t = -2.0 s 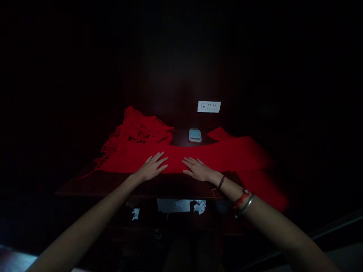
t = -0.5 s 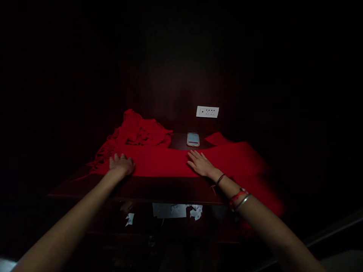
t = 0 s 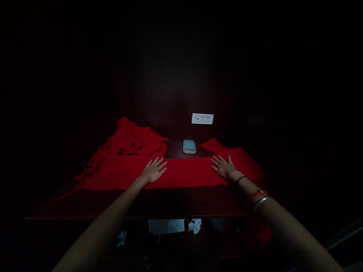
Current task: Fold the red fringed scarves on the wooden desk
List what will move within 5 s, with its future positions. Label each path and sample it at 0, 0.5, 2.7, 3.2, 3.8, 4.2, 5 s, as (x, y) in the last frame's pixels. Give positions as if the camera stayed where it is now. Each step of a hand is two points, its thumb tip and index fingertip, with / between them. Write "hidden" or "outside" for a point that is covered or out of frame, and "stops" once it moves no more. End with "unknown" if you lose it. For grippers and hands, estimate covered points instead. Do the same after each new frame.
long red fringed scarf: (184, 172) (179, 173) (172, 172) (160, 173) (170, 163) (149, 172) (171, 172)
right hand: (211, 166)/(210, 160) (200, 186)/(193, 178) (185, 155)/(183, 155) (173, 181)/(172, 172) (209, 167)/(203, 164) (172, 173)/(169, 172) (220, 179)/(209, 167)

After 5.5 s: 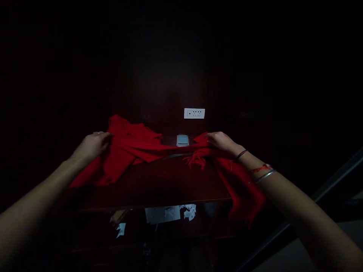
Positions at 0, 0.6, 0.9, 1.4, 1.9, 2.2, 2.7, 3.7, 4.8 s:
long red fringed scarf: (159, 150) (177, 159) (183, 155) (165, 142) (171, 143) (169, 153) (169, 150) (179, 166) (186, 170)
left hand: (108, 143)/(115, 138) (161, 172)/(169, 163) (162, 155)/(165, 155) (119, 126)/(120, 125) (131, 128)/(130, 130) (151, 135)/(152, 132) (185, 153)/(187, 147) (180, 162)/(178, 155) (178, 158)/(177, 153)
right hand: (207, 142)/(204, 138) (215, 165)/(213, 164) (217, 160)/(214, 160) (219, 130)/(215, 129) (214, 126)/(214, 128) (209, 136)/(210, 137) (223, 128)/(225, 128) (200, 179)/(195, 169) (189, 156)/(194, 150)

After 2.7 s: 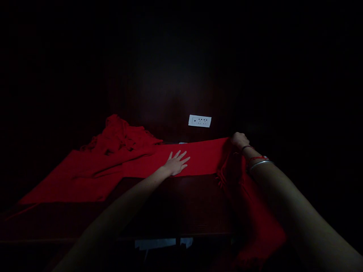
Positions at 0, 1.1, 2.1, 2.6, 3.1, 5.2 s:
long red fringed scarf: (170, 159) (180, 181) (187, 185) (184, 184) (184, 185) (178, 177)
left hand: (188, 166)/(190, 158) (181, 176)/(179, 167) (179, 171)/(179, 163) (176, 174)/(171, 163) (175, 168)/(171, 160) (89, 160)/(93, 160)
right hand: (232, 141)/(233, 140) (206, 203)/(200, 187) (191, 168)/(197, 162) (180, 169)/(186, 162) (179, 167)/(182, 157) (142, 202)/(152, 164)

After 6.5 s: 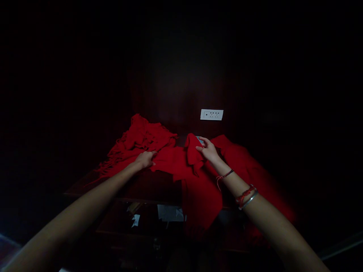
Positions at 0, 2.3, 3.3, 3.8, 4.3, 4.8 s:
long red fringed scarf: (192, 166) (200, 171) (198, 171) stops
right hand: (196, 146)/(197, 138) (201, 162)/(202, 154) (191, 148)/(191, 148) (191, 144)/(189, 140) (193, 154)/(192, 142) (195, 161)/(189, 149)

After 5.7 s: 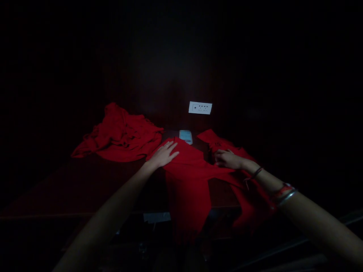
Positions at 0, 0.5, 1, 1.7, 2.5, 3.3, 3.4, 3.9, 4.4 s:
left hand: (177, 154)/(175, 145) (181, 158)/(176, 147) (176, 151)/(173, 142) (176, 156)/(179, 152) (158, 154)/(165, 151) (166, 150)/(169, 145) (173, 150)/(179, 144) (158, 136)/(159, 138) (164, 154)/(163, 142)
right hand: (217, 164)/(218, 164) (244, 134)/(247, 134) (213, 153)/(213, 154) (209, 168)/(206, 169) (184, 172)/(181, 175) (190, 162)/(187, 154) (188, 160)/(186, 152) (192, 159)/(189, 158) (191, 152)/(192, 153)

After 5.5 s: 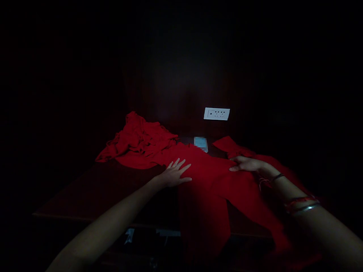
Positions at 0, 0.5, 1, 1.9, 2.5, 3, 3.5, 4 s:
left hand: (191, 181)/(191, 165) (186, 164)/(185, 152) (188, 164)/(186, 153) (188, 173)/(191, 159) (178, 169)/(184, 166) (188, 168)/(182, 157) (192, 183)/(193, 159) (192, 174)/(191, 160)
right hand: (231, 169)/(226, 165) (226, 168)/(226, 156) (256, 169)/(250, 164) (215, 158)/(215, 158) (214, 157)/(213, 158) (217, 160)/(216, 158) (232, 164)/(226, 150) (219, 194)/(217, 173)

